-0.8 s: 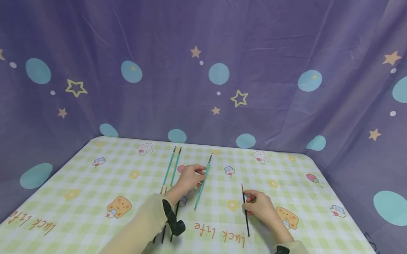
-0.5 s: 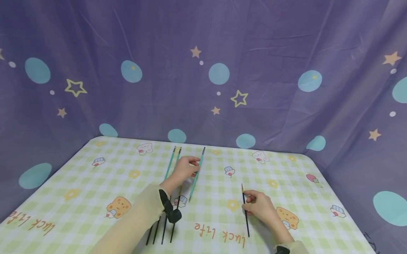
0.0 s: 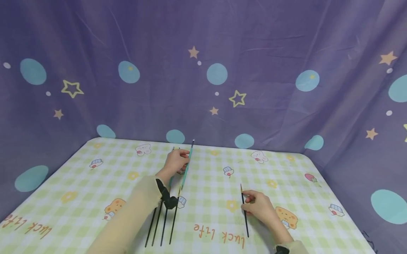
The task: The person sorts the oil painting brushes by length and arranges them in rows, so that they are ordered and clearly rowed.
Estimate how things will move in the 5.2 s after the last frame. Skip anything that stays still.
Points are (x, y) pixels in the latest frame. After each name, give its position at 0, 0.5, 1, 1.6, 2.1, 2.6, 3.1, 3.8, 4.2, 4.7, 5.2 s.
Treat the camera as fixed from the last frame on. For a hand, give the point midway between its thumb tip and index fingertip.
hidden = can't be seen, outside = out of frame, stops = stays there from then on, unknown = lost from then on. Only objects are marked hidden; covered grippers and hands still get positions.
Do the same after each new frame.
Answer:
thin black paintbrush: (245, 211) (245, 211) (245, 211) (243, 211) (244, 211) (237, 211) (226, 213) (213, 215) (200, 215) (188, 215) hidden
left hand: (185, 156) (177, 159) (177, 162) stops
right hand: (237, 199) (237, 199) (236, 199) (236, 200) (238, 199) (230, 199) (220, 202) (207, 204) (195, 205) (185, 204) unknown

